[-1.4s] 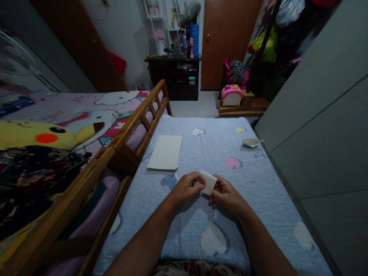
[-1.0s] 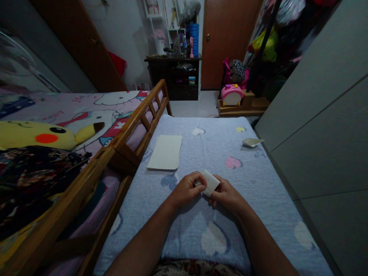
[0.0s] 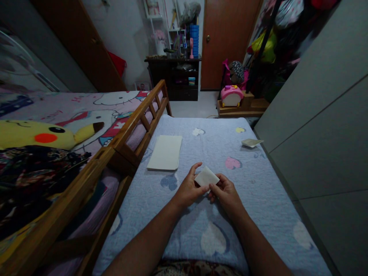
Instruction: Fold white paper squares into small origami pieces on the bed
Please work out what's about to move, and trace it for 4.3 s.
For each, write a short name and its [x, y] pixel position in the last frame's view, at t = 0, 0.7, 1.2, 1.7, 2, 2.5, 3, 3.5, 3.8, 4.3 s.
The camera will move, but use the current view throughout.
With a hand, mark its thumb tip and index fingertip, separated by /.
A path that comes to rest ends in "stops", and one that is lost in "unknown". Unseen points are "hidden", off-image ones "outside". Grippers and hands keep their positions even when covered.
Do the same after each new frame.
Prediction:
folded white origami paper: [206, 178] [207, 184] [205, 185] [206, 188] [205, 187] [204, 186] [206, 186] [208, 188] [206, 186] [205, 186]
left hand: [211, 189]/[201, 164] [204, 179]/[204, 170] [200, 182]/[202, 180] [200, 196]/[206, 188] [199, 196]/[205, 187] [199, 197]/[204, 188] [198, 197]/[204, 189] [205, 190]/[210, 183] [198, 192]/[205, 185] [199, 196]/[203, 189]
right hand: [208, 183]/[210, 181] [214, 179]/[214, 177] [211, 183]/[209, 184] [210, 187]/[205, 179] [209, 185]/[204, 178] [209, 189]/[206, 178] [219, 199]/[213, 187] [215, 200]/[206, 190] [215, 199]/[206, 191] [213, 195]/[206, 188]

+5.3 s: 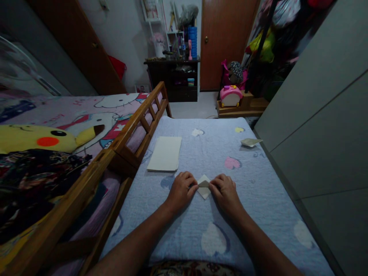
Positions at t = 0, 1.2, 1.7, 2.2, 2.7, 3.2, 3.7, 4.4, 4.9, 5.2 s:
left hand: [197, 185]/[198, 187] [196, 181]/[195, 184] [196, 182]/[194, 184] [196, 181]/[194, 184] [196, 182]/[194, 183] [194, 183]/[192, 182] [195, 194]/[201, 185] [196, 197]/[201, 186] [195, 197]/[201, 185] [198, 190]/[199, 187]
right hand: [211, 184]/[209, 186] [212, 182]/[213, 186] [212, 181]/[213, 185] [212, 181]/[212, 184] [207, 184]/[205, 185] [203, 182]/[206, 181] [203, 182]/[206, 181] [216, 183]/[217, 177] [218, 181]/[216, 179] [211, 184]/[212, 184]

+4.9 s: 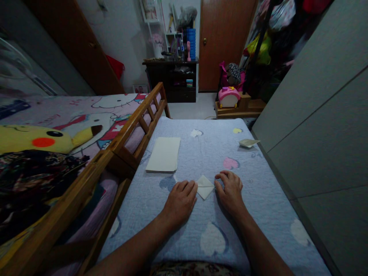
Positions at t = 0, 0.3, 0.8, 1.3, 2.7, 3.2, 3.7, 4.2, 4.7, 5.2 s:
folded white origami paper: [205, 187] [203, 187] [207, 180] [208, 183] [203, 186] stops
left hand: [194, 197]/[199, 186] [197, 191]/[198, 187] [204, 181]/[203, 181] [204, 184]/[208, 180] [198, 190]/[197, 191] [197, 187]/[195, 188] [196, 185]/[193, 188] [195, 185]/[193, 188] stops
right hand: [216, 181]/[215, 179] [210, 184]/[210, 184] [211, 183]/[214, 179] [215, 185]/[212, 186] [209, 190]/[208, 193] [209, 188]/[210, 192] [210, 188]/[211, 193] [210, 186]/[211, 191] stops

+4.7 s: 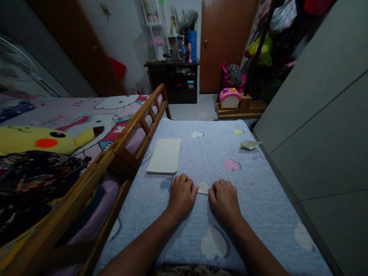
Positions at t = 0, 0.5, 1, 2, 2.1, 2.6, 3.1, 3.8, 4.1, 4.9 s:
left hand: [196, 187]/[193, 190] [194, 186]/[192, 189] [194, 186]/[192, 188] [191, 214]/[194, 192] [190, 212]/[192, 192] [199, 214]/[204, 195] [200, 212]/[204, 195] [200, 213]/[204, 195] [199, 213]/[204, 195] [201, 190]/[204, 182]
right hand: [211, 189]/[213, 193] [211, 189]/[213, 192] [206, 191]/[203, 192] [204, 190]/[203, 188] [205, 189]/[203, 188] [206, 190]/[204, 187] [212, 190]/[210, 177] [214, 190]/[215, 176] [217, 191]/[215, 176] [210, 188]/[208, 186]

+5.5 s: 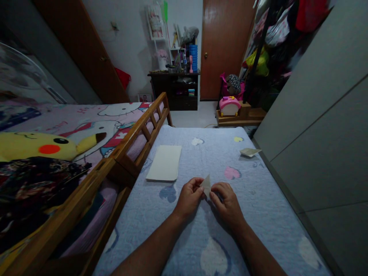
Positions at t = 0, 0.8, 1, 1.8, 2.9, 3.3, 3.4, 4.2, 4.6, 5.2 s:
folded white origami paper: [206, 186] [209, 186] [209, 188] [207, 189] [205, 191] [206, 190] [206, 192] [205, 196] [206, 197] [203, 192]
left hand: [206, 188]/[206, 184] [209, 194]/[212, 189] [212, 196]/[213, 190] [211, 194]/[208, 186] [205, 193]/[205, 183] [206, 191]/[205, 184] [205, 192]/[206, 186] [207, 188]/[202, 184] [208, 189]/[207, 190] [204, 184]/[205, 188]

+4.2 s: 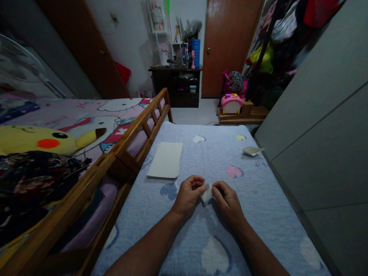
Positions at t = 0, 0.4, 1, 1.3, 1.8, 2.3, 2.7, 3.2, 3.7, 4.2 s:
folded white origami paper: [207, 195] [207, 195] [205, 190] [203, 188] stops
left hand: [209, 186]/[204, 182] [210, 188]/[209, 188] [205, 182]/[207, 186] [202, 182]/[201, 180] [201, 202]/[203, 196] [201, 211]/[204, 196] [201, 212]/[205, 197] [201, 212]/[204, 199] [199, 212]/[204, 196] [200, 208]/[204, 199]
right hand: [213, 189]/[212, 192] [211, 190]/[213, 197] [212, 191]/[209, 188] [209, 194]/[201, 190] [208, 197]/[200, 190] [207, 199]/[200, 192] [205, 198]/[199, 188] [203, 195]/[199, 184] [210, 198]/[202, 189] [211, 196]/[203, 191]

